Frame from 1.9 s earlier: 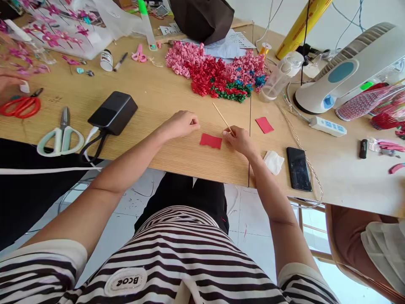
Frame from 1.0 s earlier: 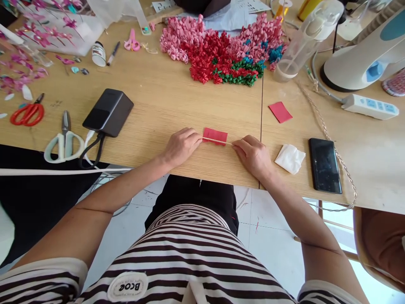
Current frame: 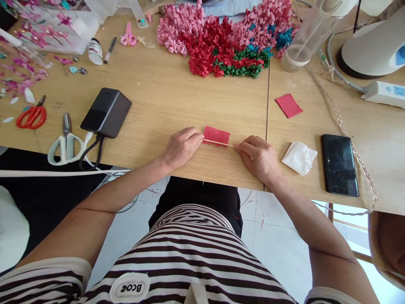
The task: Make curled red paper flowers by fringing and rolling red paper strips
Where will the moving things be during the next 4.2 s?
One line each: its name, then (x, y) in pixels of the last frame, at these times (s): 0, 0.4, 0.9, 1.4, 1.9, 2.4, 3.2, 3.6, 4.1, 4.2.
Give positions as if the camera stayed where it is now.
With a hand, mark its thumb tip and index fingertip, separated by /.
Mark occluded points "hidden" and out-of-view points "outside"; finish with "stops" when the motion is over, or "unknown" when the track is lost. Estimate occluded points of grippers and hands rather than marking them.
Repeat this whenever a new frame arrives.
left hand: (201, 137)/(203, 141) (200, 137)/(203, 141) (200, 137)/(203, 141) (201, 137)/(202, 141) (202, 138)/(204, 141) (203, 138)/(203, 142) (203, 138)/(205, 139) (197, 134)/(206, 133) (202, 137)/(206, 140) (202, 137)/(206, 139)
right hand: (240, 146)/(235, 151) (240, 146)/(235, 152) (239, 145)/(234, 151) (239, 146)/(234, 150) (220, 133)/(216, 136) (211, 131)/(207, 134) (208, 133)/(208, 135) (207, 135)/(207, 139) (216, 128)/(214, 134) (216, 129)/(215, 135)

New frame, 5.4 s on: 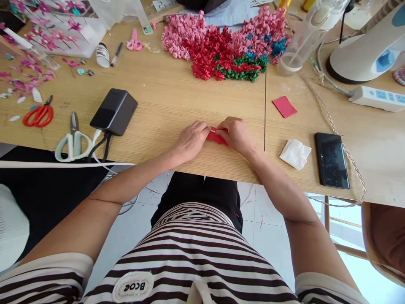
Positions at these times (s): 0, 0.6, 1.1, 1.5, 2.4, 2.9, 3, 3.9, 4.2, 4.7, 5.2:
left hand: (205, 132)/(208, 135) (205, 130)/(212, 130) (205, 132)/(211, 133) (206, 131)/(210, 135) (206, 130)/(209, 134) (206, 131)/(210, 135) (207, 131)/(212, 133) (207, 133)/(213, 134) (207, 132)/(212, 132) (208, 132)/(211, 134) (206, 128)/(213, 127)
right hand: (218, 129)/(216, 134) (218, 129)/(217, 134) (222, 131)/(219, 134) (221, 130)/(219, 133) (222, 129)/(219, 133) (224, 126)/(222, 129) (225, 126)/(222, 130) (226, 126)/(222, 130) (224, 127)/(221, 131) (224, 128)/(222, 131) (223, 133)/(222, 134)

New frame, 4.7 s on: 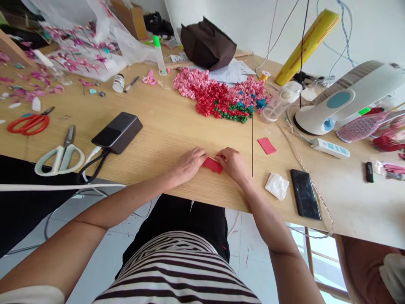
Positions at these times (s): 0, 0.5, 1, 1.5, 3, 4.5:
thin wooden stick: (215, 160) (214, 159) (214, 159) (215, 159) (208, 166) (208, 166)
left hand: (203, 159)/(205, 160) (202, 155)/(208, 155) (206, 154)/(206, 158) (206, 155)/(207, 158) (195, 168)/(198, 170) (197, 164)/(199, 165)
right hand: (218, 157)/(215, 159) (216, 161)/(215, 162) (217, 159)/(216, 161) (222, 159)/(217, 157) (211, 165)/(207, 169) (211, 165)/(208, 169)

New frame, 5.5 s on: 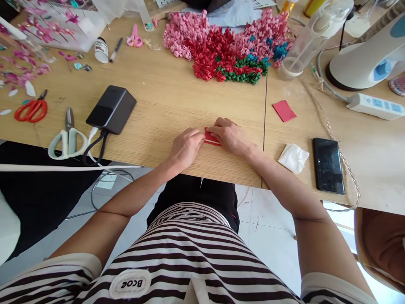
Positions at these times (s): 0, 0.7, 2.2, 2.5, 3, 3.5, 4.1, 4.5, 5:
thin wooden stick: (216, 143) (215, 138) (216, 136) (219, 135) (216, 134) stops
left hand: (202, 138)/(205, 142) (201, 137)/(206, 138) (203, 137)/(208, 138) (204, 135)/(207, 138) (203, 135)/(208, 135) (204, 135)/(208, 135) (205, 135)/(208, 133) (205, 134)/(206, 135) (205, 131)/(210, 129)
right hand: (211, 133)/(207, 133) (210, 135)/(212, 141) (218, 133)/(216, 139) (217, 133)/(215, 136) (217, 133)/(214, 137) (218, 131)/(215, 137) (219, 131)/(215, 135) (219, 132)/(215, 135) (220, 133)/(219, 135)

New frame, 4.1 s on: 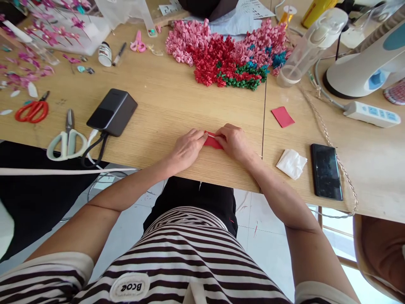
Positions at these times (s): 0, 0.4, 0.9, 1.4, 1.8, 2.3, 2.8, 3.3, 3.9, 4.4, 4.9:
thin wooden stick: (215, 137) (215, 135) (216, 135) (216, 134) (216, 134) (217, 135) (215, 139) (213, 144) stops
left hand: (204, 139)/(207, 136) (204, 138)/(206, 139) (204, 135)/(209, 132) (203, 131)/(208, 133) (206, 131)/(207, 133) (205, 131)/(209, 132) (201, 145)/(203, 148) (200, 148)/(205, 148) (201, 146)/(205, 145) (201, 143)/(204, 144) (202, 141)/(203, 145)
right hand: (218, 135)/(214, 138) (218, 136)/(214, 139) (219, 137)/(218, 139) (219, 136)/(219, 138) (219, 135)/(219, 138) (221, 136)/(220, 138) (220, 138)/(216, 140) (216, 143)/(213, 145) (216, 143)/(213, 146) (217, 143)/(214, 147) (208, 138)/(205, 136)

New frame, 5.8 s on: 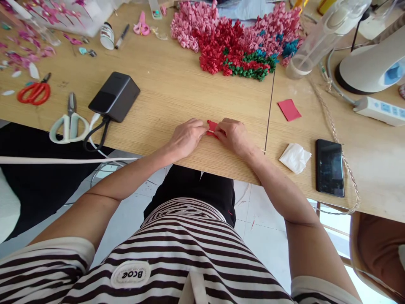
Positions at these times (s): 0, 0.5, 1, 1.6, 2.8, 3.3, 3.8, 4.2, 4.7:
right hand: (216, 129)/(216, 136) (217, 129)/(215, 136) (217, 130)/(217, 138) (216, 126)/(214, 131) (217, 126)/(214, 129) (214, 125)/(210, 127) (212, 132)/(212, 136) (213, 131)/(212, 136) (212, 126)/(209, 128)

